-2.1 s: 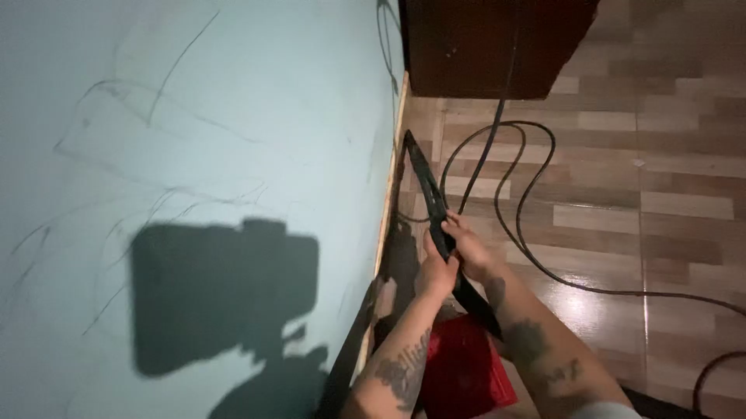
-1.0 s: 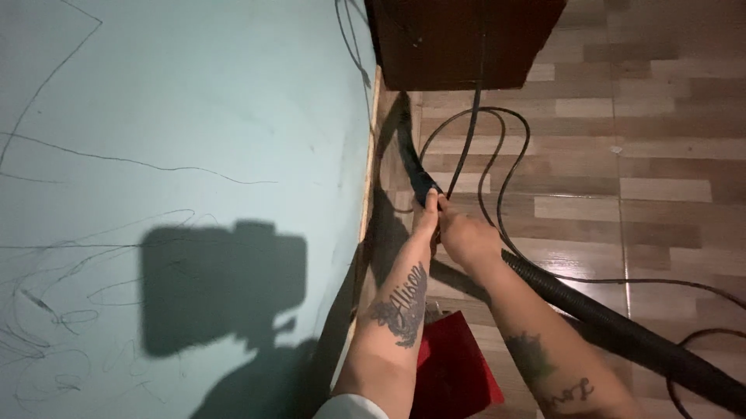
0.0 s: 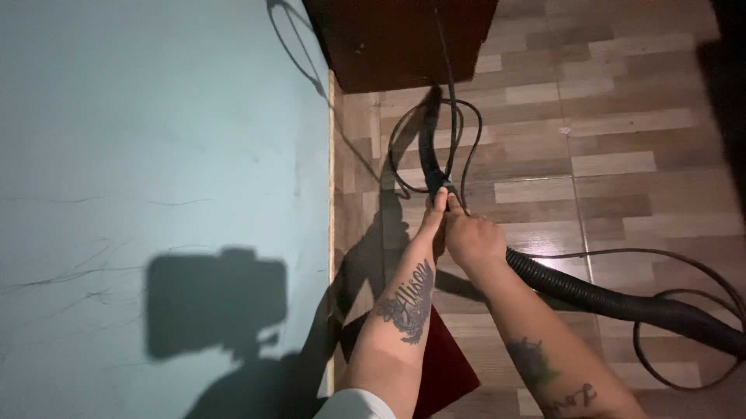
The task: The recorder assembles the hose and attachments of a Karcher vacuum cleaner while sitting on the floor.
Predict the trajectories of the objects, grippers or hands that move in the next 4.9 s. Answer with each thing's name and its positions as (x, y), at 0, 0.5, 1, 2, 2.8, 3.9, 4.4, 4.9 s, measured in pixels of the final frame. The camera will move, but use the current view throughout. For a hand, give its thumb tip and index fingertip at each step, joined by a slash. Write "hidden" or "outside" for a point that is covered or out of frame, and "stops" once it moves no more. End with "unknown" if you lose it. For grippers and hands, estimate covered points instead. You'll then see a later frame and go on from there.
black vacuum hose with crevice nozzle: (436, 180) (447, 175) (389, 205) (377, 206) (399, 205) (444, 172) (378, 193) (399, 236)
left hand: (443, 187)/(439, 193) (453, 183)/(454, 189) (399, 209)/(397, 209) (389, 209)/(381, 212) (406, 212)/(402, 216) (445, 179)/(441, 186) (388, 195)/(372, 202) (413, 235)/(410, 244)
right hand: (454, 221)/(454, 194) (464, 217)/(463, 195) (417, 235)/(413, 215) (406, 236)/(399, 211) (418, 259)/(418, 225) (457, 236)/(454, 202) (422, 240)/(407, 210) (460, 304)/(440, 253)

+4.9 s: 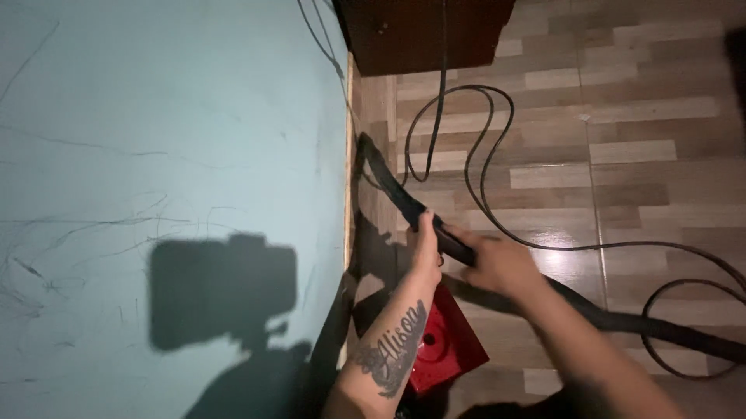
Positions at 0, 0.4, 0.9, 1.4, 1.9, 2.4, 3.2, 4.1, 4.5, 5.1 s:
black vacuum hose with crevice nozzle: (413, 211) (481, 273) (476, 252) (487, 210) (475, 198) (463, 186) (505, 259) (599, 414) (639, 386) outside
red square plastic container: (441, 341) (441, 341) (441, 341) (441, 341) (441, 341) (439, 336) (390, 276) (374, 260) stops
left hand: (426, 211)/(422, 221) (449, 235)/(455, 241) (475, 244)/(483, 254) (457, 269)/(450, 250) (451, 273)/(449, 255) (441, 321)/(435, 312) (415, 300)/(426, 269) (438, 279)/(452, 255) (467, 289)/(478, 268) (461, 304)/(471, 288)
right hand: (470, 275)/(453, 226) (561, 343)/(528, 276) (492, 325)/(493, 267) (481, 242)/(500, 199) (466, 217)/(485, 193) (455, 208)/(478, 179) (549, 298)/(534, 259) outside outside/(694, 408) outside

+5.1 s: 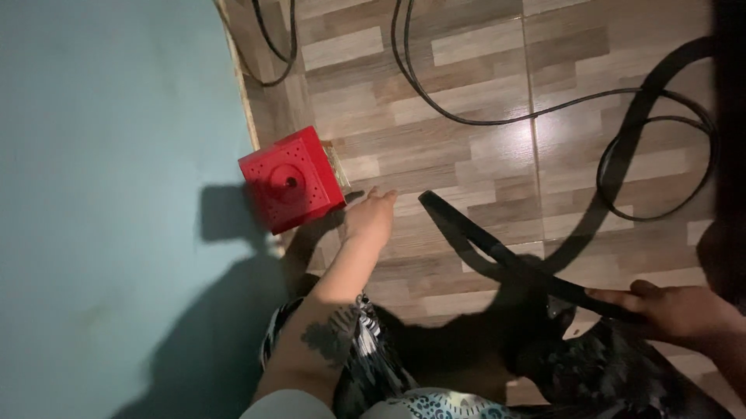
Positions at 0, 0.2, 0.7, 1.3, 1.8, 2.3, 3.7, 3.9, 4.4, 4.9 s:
black vacuum hose with crevice nozzle: (548, 283) (547, 273) (605, 261) (597, 270) (600, 267) (594, 266) (463, 228) (501, 205) (525, 296) (642, 291)
black power cord: (460, 120) (460, 120) (460, 120) (460, 120) (450, 130) (445, 124) (357, 131) (354, 167) (358, 172) (367, 208)
left hand: (380, 209)/(391, 191) (381, 211)/(393, 193) (402, 214)/(415, 199) (465, 148)/(470, 131) (448, 146)/(456, 125) (453, 125)/(454, 123) (365, 138)/(366, 126) (366, 171)/(367, 163) (365, 179)/(373, 168) (378, 212)/(379, 206)
right hand: (625, 330)/(589, 284) (617, 316)/(590, 276) (655, 322)/(649, 270) (642, 337)/(637, 290) (642, 330)/(638, 287) (640, 331)/(633, 287) (496, 266)/(488, 225) (521, 246)/(526, 204) (584, 329)/(555, 287) (685, 316)/(669, 276)

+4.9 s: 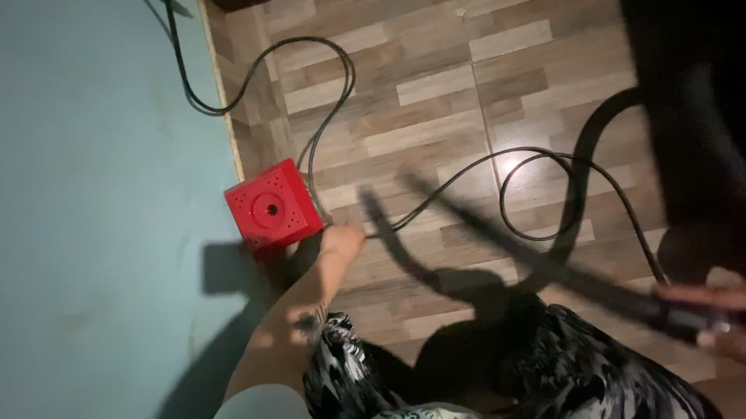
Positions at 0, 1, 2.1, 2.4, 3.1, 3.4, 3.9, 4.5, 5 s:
black vacuum hose with crevice nozzle: (594, 289) (543, 238) (507, 128) (500, 127) (461, 125) (406, 121) (381, 123) (366, 64) (375, 57)
black power cord: (347, 234) (350, 172) stops
left hand: (358, 237)/(359, 232) (384, 271)/(383, 271) (482, 168)/(484, 162) (476, 158)/(482, 145) (430, 144)/(428, 143) (457, 128)/(453, 126) (431, 77)/(435, 78) (415, 55)/(409, 40) (422, 63)/(417, 46)
right hand: (632, 307)/(617, 274) (581, 285)/(577, 248) (525, 159)/(521, 133) (516, 161)/(515, 134) (480, 155)/(480, 127) (458, 160)/(465, 148) (416, 144)/(428, 142) (394, 100)/(396, 80) (400, 80)/(400, 58)

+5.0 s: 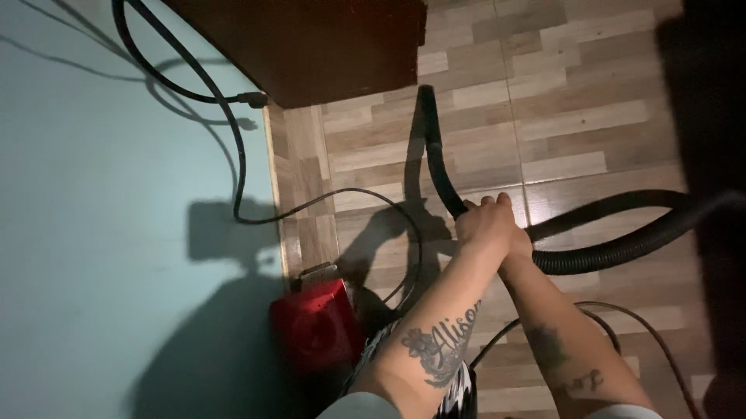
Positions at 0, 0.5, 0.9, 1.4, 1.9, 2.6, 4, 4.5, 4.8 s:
black vacuum hose with crevice nozzle: (451, 201) (457, 190) (476, 182) (462, 203) (456, 214) (493, 207) (537, 328) (542, 380) (514, 396)
left hand: (504, 224)/(498, 200) (502, 223)/(499, 195) (498, 223)/(494, 190) (501, 230)/(498, 197) (511, 229)/(507, 206) (497, 241)/(497, 228) (496, 243)/(497, 238) (559, 312)/(539, 293) (550, 331)/(524, 302)
right hand: (476, 227)/(475, 203) (474, 220)/(489, 189) (484, 222)/(494, 186) (504, 260)/(505, 261) (479, 254)/(489, 244) (499, 270)/(512, 247) (543, 369)/(558, 366) outside outside

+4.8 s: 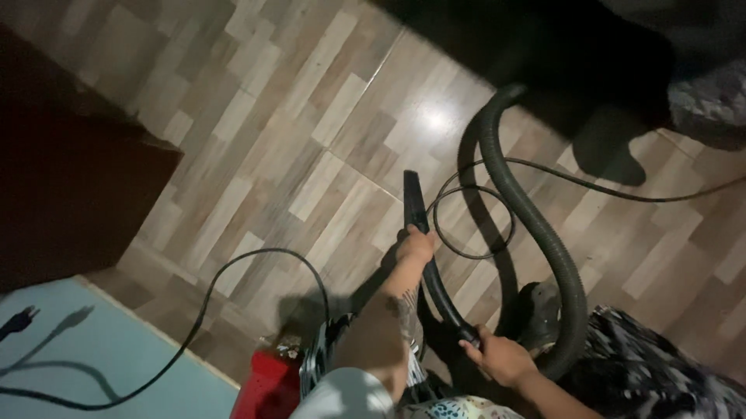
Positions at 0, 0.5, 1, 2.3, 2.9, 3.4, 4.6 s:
black vacuum hose with crevice nozzle: (444, 303) (438, 241) (435, 228) (381, 216) (355, 204) (342, 173) (330, 172)
left hand: (434, 230)/(407, 224) (445, 184)/(424, 181) (433, 185)/(416, 190) (368, 211)/(358, 203) (339, 212)/(333, 200) (335, 208)/(334, 194) (357, 198)/(348, 172)
right hand: (462, 339)/(479, 335) (444, 283)/(449, 253) (447, 272)/(449, 234) (401, 250)/(391, 217) (379, 242)/(368, 209) (359, 204)/(353, 168) (388, 209)/(381, 178)

